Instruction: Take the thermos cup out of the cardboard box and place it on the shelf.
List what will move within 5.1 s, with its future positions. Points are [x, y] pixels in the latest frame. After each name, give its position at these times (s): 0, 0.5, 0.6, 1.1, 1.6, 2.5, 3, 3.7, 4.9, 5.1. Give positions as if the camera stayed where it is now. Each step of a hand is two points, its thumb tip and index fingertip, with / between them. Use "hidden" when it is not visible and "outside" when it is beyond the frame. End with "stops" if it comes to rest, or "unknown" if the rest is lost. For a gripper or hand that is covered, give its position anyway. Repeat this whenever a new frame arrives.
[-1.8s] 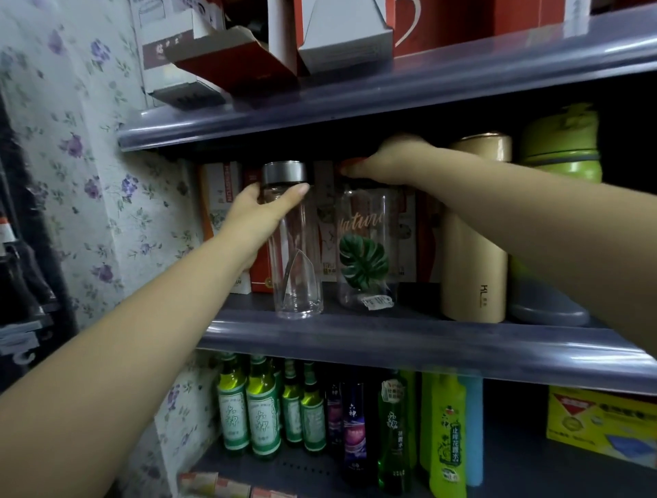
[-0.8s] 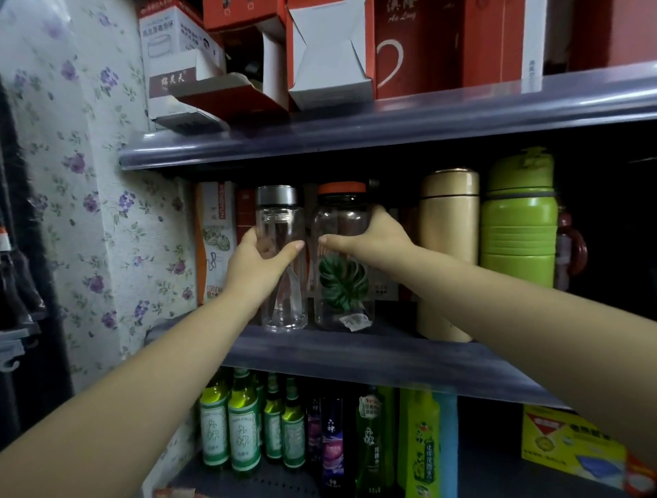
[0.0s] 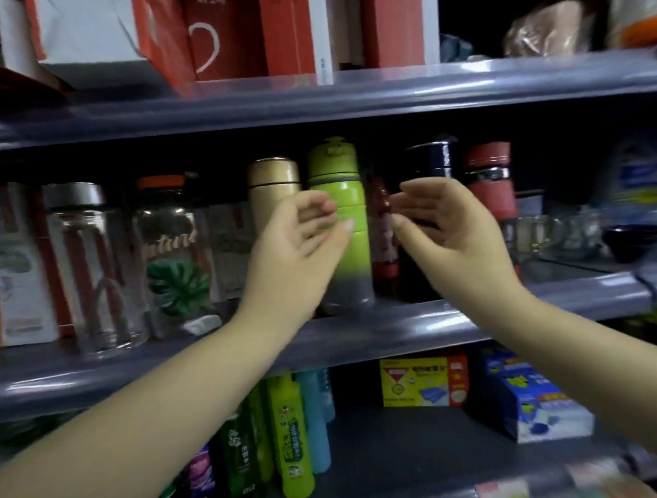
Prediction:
gold thermos: [273, 200] [273, 200] [273, 200] [273, 200] [273, 200] [273, 200] [273, 200] [273, 200] [283, 241] [284, 241]
navy blue thermos: [426, 173] [426, 173] [426, 173] [437, 218] [434, 218] [426, 222] stops
red bottle with black label: [493, 200] [493, 200] [493, 200] [498, 220] [493, 219] [489, 220] stops
left hand: [349, 225]/[333, 201] [451, 234]/[402, 196] [452, 233]/[396, 202] [443, 236]/[410, 231] [458, 239]/[385, 221] [445, 249]/[405, 231] [440, 251]/[406, 241] [298, 255]/[247, 220] [310, 271]/[263, 248] [308, 272]/[265, 249]
right hand: [389, 218]/[399, 190] [512, 218]/[542, 186] [505, 221]/[536, 197] [482, 232]/[494, 226] [466, 236]/[490, 221] [483, 246]/[477, 237] [481, 249]/[473, 235] [335, 276]/[360, 223] [336, 267]/[358, 242] [329, 270]/[360, 240]

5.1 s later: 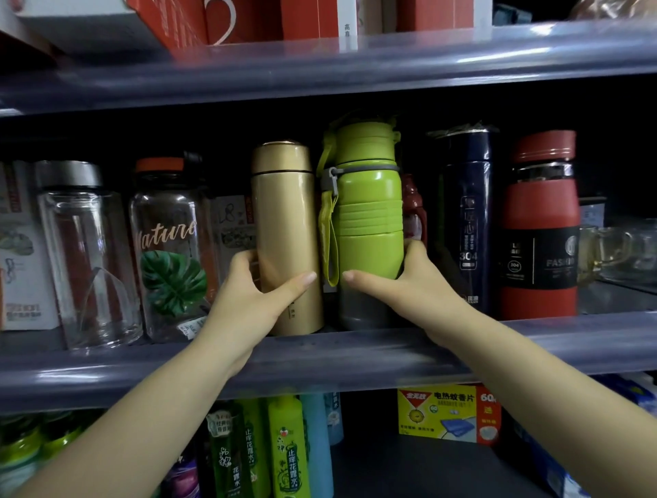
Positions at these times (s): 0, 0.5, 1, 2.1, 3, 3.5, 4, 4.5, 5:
left hand: [314, 277]/[272, 247] [314, 276]/[273, 247] [313, 276]/[274, 248] [316, 272]/[270, 248] [168, 261]/[130, 228] [107, 277]/[87, 264] [106, 287]/[94, 265] [121, 279]/[91, 266] [137, 295]/[87, 272]
right hand: [340, 275]/[381, 243] [352, 271]/[378, 235] [332, 279]/[351, 243] [343, 277]/[369, 250] [266, 293]/[308, 232] [141, 302]/[222, 249] [156, 302]/[223, 262] stops

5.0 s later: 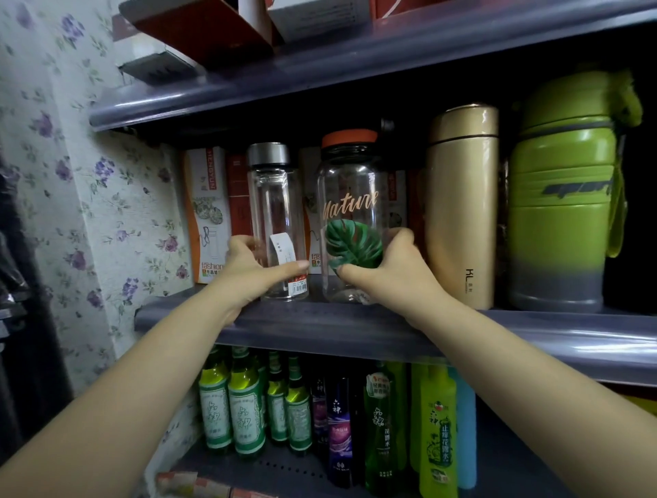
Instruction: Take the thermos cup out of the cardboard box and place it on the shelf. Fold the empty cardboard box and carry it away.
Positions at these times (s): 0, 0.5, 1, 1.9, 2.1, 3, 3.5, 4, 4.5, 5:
left hand: [311, 260]/[263, 239] [303, 268]/[268, 247] [293, 267]/[274, 246] [270, 274]/[229, 233] [235, 297]/[194, 256] outside outside outside outside outside
right hand: [332, 267]/[381, 233] [335, 268]/[381, 238] [333, 268]/[387, 229] [335, 269]/[381, 214] [296, 302]/[313, 253] outside outside outside outside outside

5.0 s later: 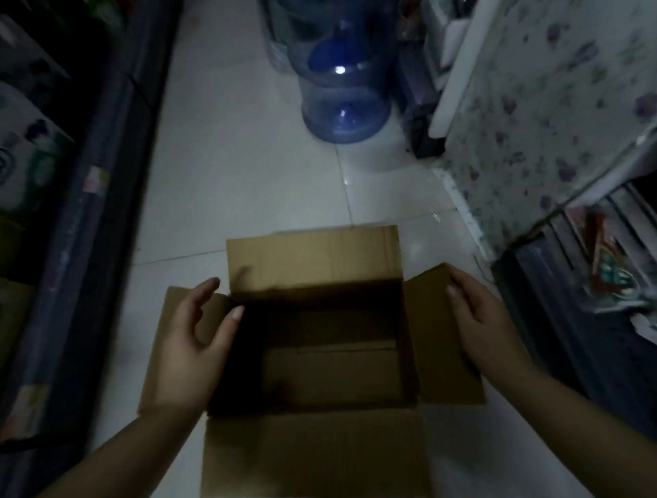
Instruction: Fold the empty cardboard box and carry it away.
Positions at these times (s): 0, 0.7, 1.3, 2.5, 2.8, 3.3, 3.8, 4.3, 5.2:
brown cardboard box: [320, 354] [321, 355] [337, 348] [332, 337] [332, 338] [332, 354] [335, 348] [331, 357] [334, 361]
left hand: [240, 309]/[219, 276] [179, 351]/[145, 327] [280, 351]/[258, 308] [269, 332]/[224, 271] [268, 332]/[234, 271] [236, 312]/[238, 292] [262, 324]/[242, 295] [248, 389]/[247, 329] [242, 447]/[248, 341]
right hand: [450, 286]/[447, 260] [426, 274]/[416, 251] [400, 290]/[397, 262] [370, 315]/[407, 246] [366, 317]/[399, 250] [392, 303]/[402, 272] [378, 309]/[396, 275] [389, 363]/[382, 309] [422, 418]/[384, 311]

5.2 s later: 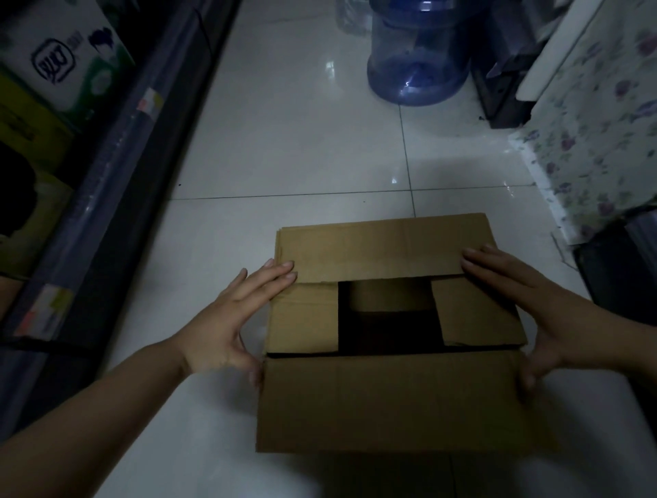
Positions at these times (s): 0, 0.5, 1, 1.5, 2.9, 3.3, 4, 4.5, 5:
brown cardboard box: [390, 313] [389, 313] [387, 293] [387, 293] [389, 276] [393, 268] outside hidden hidden
left hand: [275, 386]/[297, 269] [274, 381]/[296, 271] [277, 334]/[288, 270] [267, 338]/[291, 270] [306, 279]/[305, 259] [302, 263]/[304, 231] outside unknown
right hand: [514, 385]/[463, 260] [526, 383]/[467, 264] [512, 285]/[468, 258] [509, 284]/[468, 256] [472, 279]/[465, 256] [486, 263]/[483, 229] outside unknown

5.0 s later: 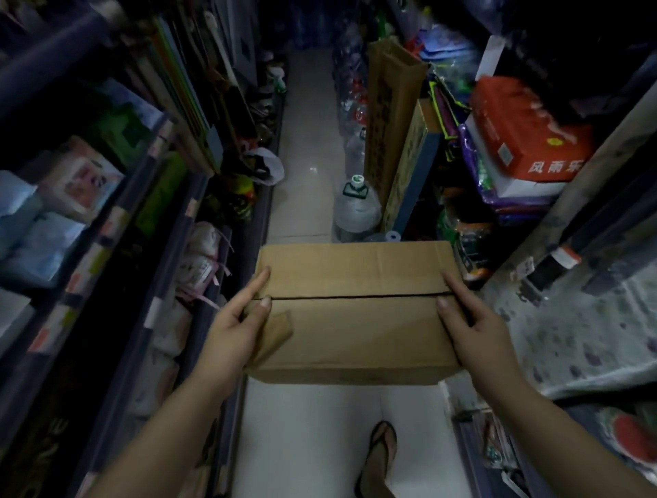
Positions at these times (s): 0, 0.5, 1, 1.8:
brown cardboard box: [355, 311] [336, 173] [295, 134] [310, 252]
left hand: [270, 297]/[270, 266] [269, 166]/[265, 147] [253, 131]/[252, 118] [286, 252]/[284, 244]
right hand: [441, 295]/[447, 265] [396, 158]/[399, 138] [336, 128]/[340, 117] [334, 254]/[335, 245]

